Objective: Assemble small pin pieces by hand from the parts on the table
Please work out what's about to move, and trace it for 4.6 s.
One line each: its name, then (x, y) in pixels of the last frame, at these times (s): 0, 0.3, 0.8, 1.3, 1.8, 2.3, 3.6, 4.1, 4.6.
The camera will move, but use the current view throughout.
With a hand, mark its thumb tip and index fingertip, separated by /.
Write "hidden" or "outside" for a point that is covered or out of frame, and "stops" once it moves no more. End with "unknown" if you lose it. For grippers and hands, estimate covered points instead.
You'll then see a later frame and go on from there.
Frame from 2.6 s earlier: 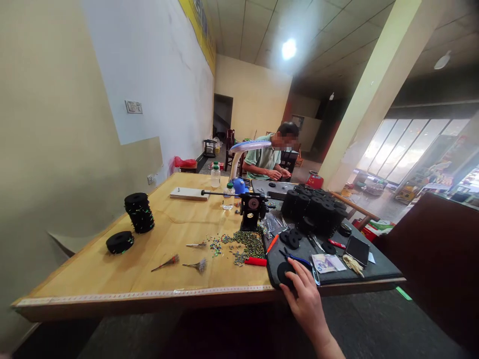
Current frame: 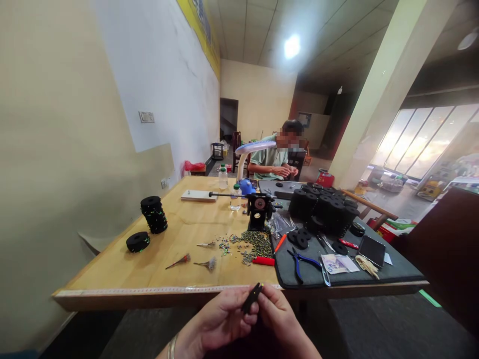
black foam spool: (251, 298) (252, 300) (245, 275) (251, 296) (255, 299) (250, 276) (289, 269) stops
left hand: (255, 296)/(258, 297) (245, 327)/(254, 279) (248, 284)/(244, 262) (247, 309)/(253, 276) (253, 315)/(258, 287) (253, 285)/(251, 268) (211, 290)/(207, 308) (204, 304)/(196, 326) (233, 324)/(227, 345)
right hand: (258, 295)/(248, 299) (262, 296)/(250, 300) (248, 301)/(251, 316) (256, 287)/(259, 300) (261, 282)/(261, 294) (255, 302)/(258, 318) (290, 262)/(290, 261) (290, 264)/(292, 256) (234, 337)/(228, 335)

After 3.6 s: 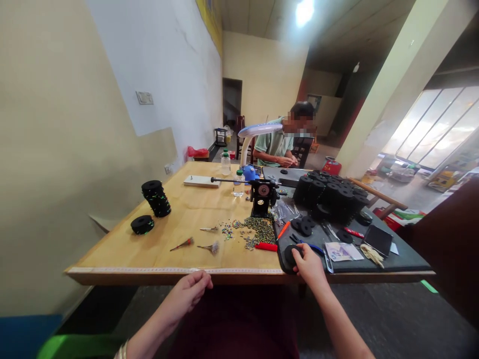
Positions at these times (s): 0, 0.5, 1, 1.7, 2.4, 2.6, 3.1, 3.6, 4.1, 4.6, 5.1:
left hand: (214, 274)/(210, 288) (207, 286)/(200, 305) (235, 306)/(230, 323) (139, 276)/(137, 287) (248, 286)/(248, 298) (240, 284)/(242, 300) (244, 287)/(246, 304) (249, 288)/(250, 304) (253, 301)/(248, 324) (245, 302)/(248, 320) (183, 245)/(193, 241)
right hand: (293, 249)/(293, 247) (293, 251)/(295, 243) (236, 316)/(231, 314) (273, 299)/(272, 310) (264, 325)/(258, 325) (268, 328)/(263, 332) (270, 327)/(268, 337) (278, 322)/(270, 314) (252, 273)/(249, 279) (245, 273)/(249, 281) (244, 295)/(248, 303)

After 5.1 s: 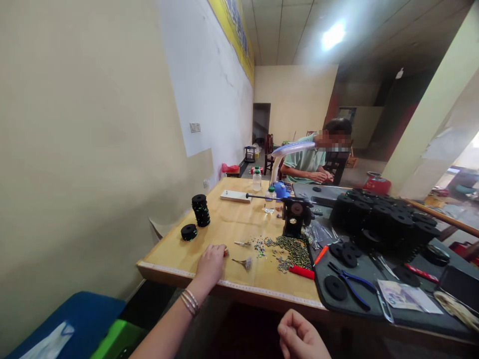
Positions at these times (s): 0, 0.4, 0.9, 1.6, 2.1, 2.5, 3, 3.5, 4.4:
bundle of orange beads on wires with dark stem: (225, 253) (229, 272) (268, 324) (268, 327) (260, 327) (257, 327) (260, 329) (265, 332) (253, 319)
left hand: (220, 256)/(228, 254) (231, 274)/(233, 275) (271, 329)/(262, 337) (276, 337)/(264, 339) (277, 333)/(269, 339) (273, 330)/(266, 336) (273, 333)/(267, 340) (276, 340)/(272, 345) (269, 323)/(265, 331)
right hand: (281, 323)/(284, 335) (282, 320)/(284, 334) (273, 320)/(278, 339) (271, 323)/(276, 339) (271, 325)/(275, 342) (268, 333)/(274, 352) (270, 329)/(276, 347) (277, 323)/(280, 337) (270, 345)/(276, 354)

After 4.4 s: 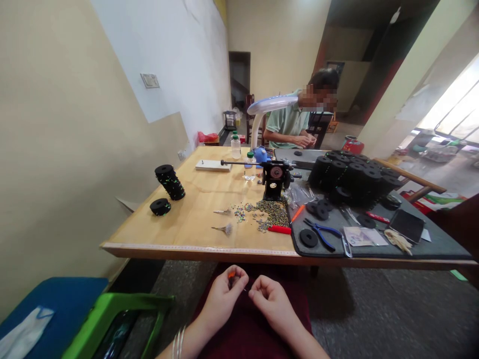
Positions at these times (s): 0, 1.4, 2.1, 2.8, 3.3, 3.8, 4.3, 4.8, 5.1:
bundle of orange beads on wires with dark stem: (232, 277) (229, 274) (218, 249) hidden hidden (200, 227) stops
small wire bundle with white stem: (223, 211) (223, 211) (223, 211) (223, 211) (228, 209) (230, 250) (249, 296) stops
left hand: (249, 276)/(246, 282) (251, 277)/(246, 288) (228, 249)/(228, 253) (205, 224)/(210, 217) (223, 211)/(230, 208) (237, 239)/(234, 241) (262, 281)/(250, 284) (259, 279)/(252, 281) (261, 287)/(253, 287)
right hand: (250, 292)/(255, 297) (254, 289)/(253, 282) (253, 280)/(262, 289) (269, 273)/(269, 280) (268, 275)/(267, 281) (266, 272)/(266, 279) (258, 272)/(259, 280) (258, 276)/(262, 286) (262, 271)/(264, 281)

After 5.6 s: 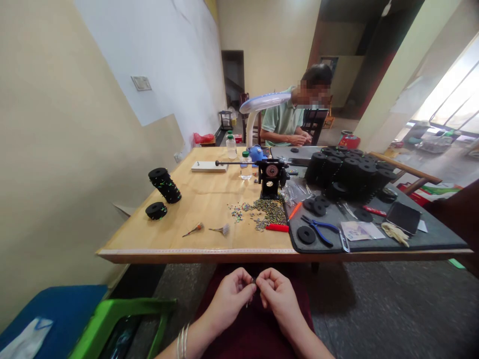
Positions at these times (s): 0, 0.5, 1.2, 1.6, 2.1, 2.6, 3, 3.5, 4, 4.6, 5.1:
small wire bundle with white stem: (250, 289) (251, 299) (248, 298) (248, 299) (249, 297) (251, 297) (249, 297) (250, 297) (248, 296) (247, 301) (246, 303)
left hand: (261, 285)/(250, 287) (259, 286)/(252, 286) (258, 280)/(251, 286) (261, 281)/(251, 289) (259, 276)/(252, 282) (259, 275)/(255, 280) (259, 273)/(254, 284) (259, 274)/(251, 283) (257, 272)/(252, 280) (257, 275)/(252, 285) (257, 277)/(252, 286)
right hand: (254, 275)/(259, 285) (255, 275)/(259, 285) (259, 272)/(262, 281) (255, 274)/(258, 283) (257, 271)/(260, 282) (256, 272)/(260, 282) (256, 271)/(259, 280) (255, 273)/(259, 281) (257, 272)/(262, 281) (259, 284)/(264, 290) (260, 287)/(263, 291)

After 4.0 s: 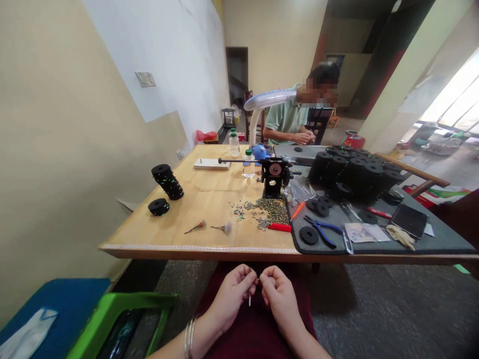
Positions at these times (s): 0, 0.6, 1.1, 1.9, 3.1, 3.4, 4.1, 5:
small wire bundle with white stem: (250, 295) (248, 301) (248, 302) (255, 287) hidden hidden (243, 280) (230, 293)
left hand: (259, 271)/(253, 279) (259, 275)/(253, 284) (259, 277)/(253, 285) (259, 281)/(252, 288) (262, 287)/(257, 288) (255, 289)/(255, 289) (257, 276)/(256, 278) (240, 268)/(242, 269)
right hand: (259, 271)/(263, 280) (261, 283)/(266, 290) (261, 286)/(265, 291) (258, 277)/(261, 286) (263, 272)/(266, 282) (261, 275)/(265, 284) (256, 290)/(262, 294) (263, 281)/(267, 285)

